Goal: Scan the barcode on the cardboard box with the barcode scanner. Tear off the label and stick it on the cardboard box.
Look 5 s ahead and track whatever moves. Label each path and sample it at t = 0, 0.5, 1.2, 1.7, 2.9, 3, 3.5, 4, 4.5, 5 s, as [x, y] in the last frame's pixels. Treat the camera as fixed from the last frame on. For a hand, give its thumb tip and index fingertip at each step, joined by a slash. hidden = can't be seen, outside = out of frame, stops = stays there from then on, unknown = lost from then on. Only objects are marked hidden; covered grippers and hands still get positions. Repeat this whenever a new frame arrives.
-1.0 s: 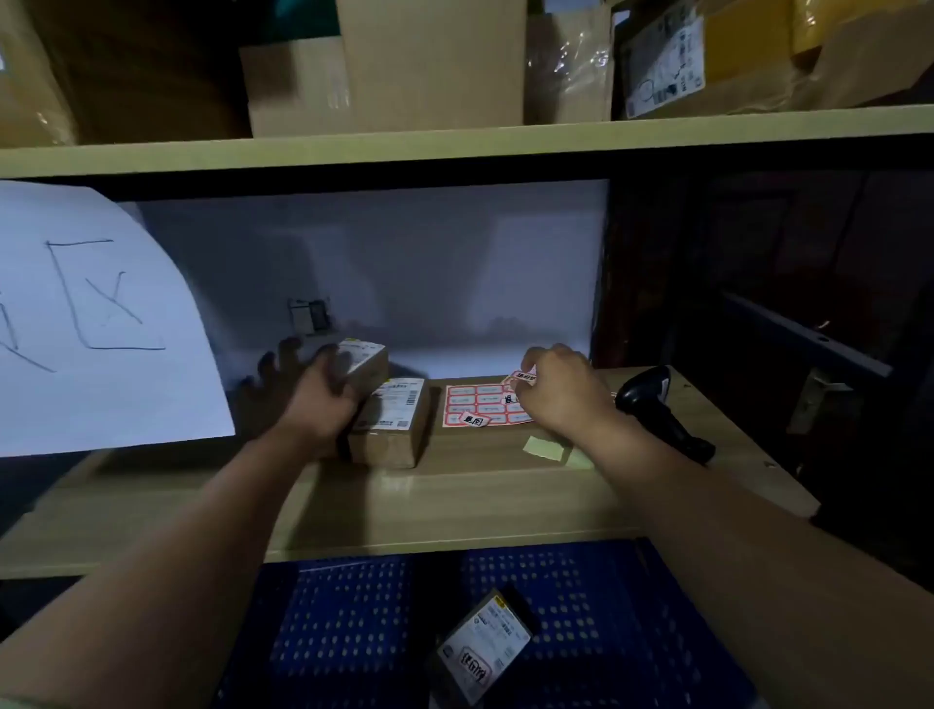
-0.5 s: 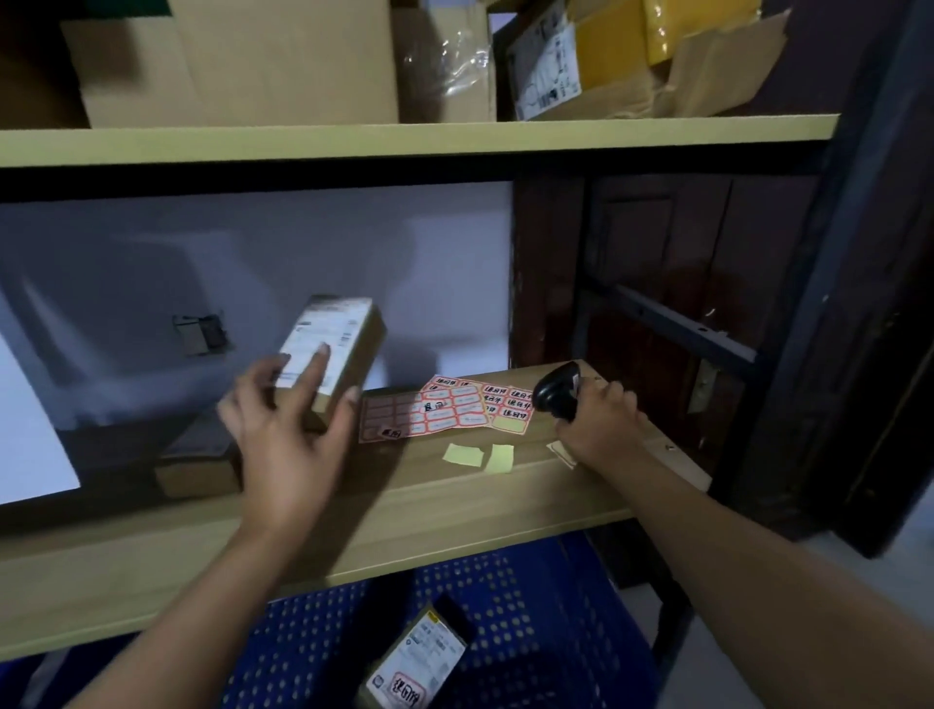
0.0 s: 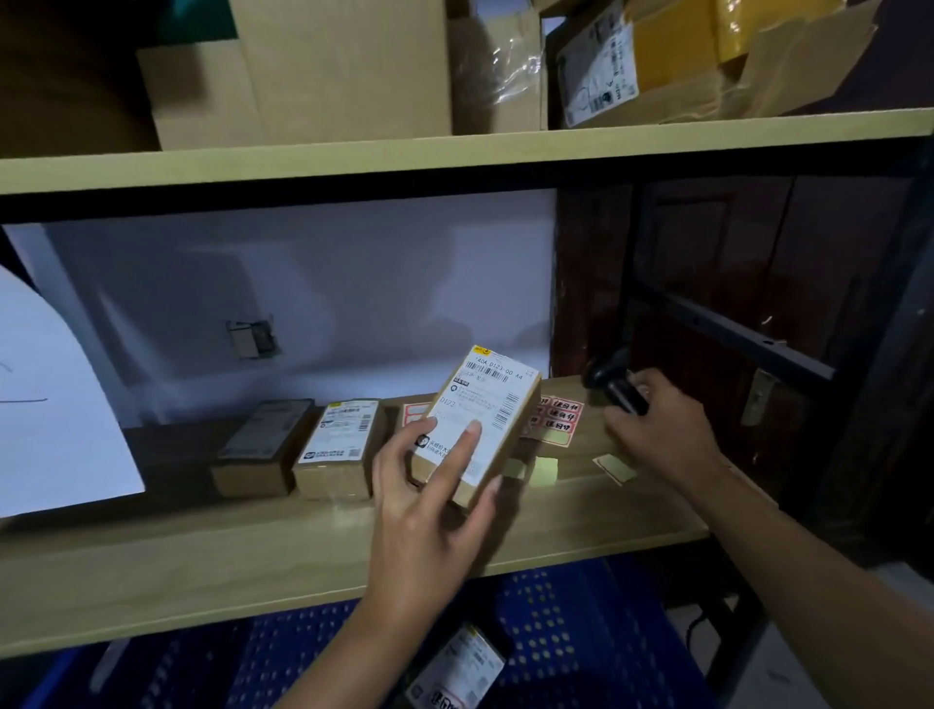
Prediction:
small cardboard box with white shipping label: [476, 421] [416, 418] [385, 416] [377, 416] [312, 448] [314, 447] [319, 470] [350, 453] [390, 435] [377, 430]
black handheld barcode scanner: [622, 389] [555, 384] [489, 432] [475, 444] [607, 415] [595, 410] [600, 425] stops
small red-bordered sticker: [429, 442] [429, 442] [429, 442] [429, 442] [429, 442] [429, 442] [432, 430] [423, 414] [381, 459] [365, 454]
left hand: [488, 479]/[470, 424] [438, 467]/[411, 424] [395, 479]/[391, 433] [386, 481]/[391, 432] [339, 501]/[313, 451] [340, 501]/[315, 452] [341, 531]/[320, 480] [373, 514]/[352, 459] [422, 489]/[364, 440] [402, 480]/[350, 441]
right hand: [608, 409]/[620, 393] [535, 357]/[527, 397] [476, 382]/[473, 424] [463, 386]/[455, 429] [580, 422]/[618, 392] [570, 399]/[605, 375] [422, 447]/[420, 443] [421, 402]/[426, 401] [381, 459]/[389, 409] [362, 450]/[425, 382]

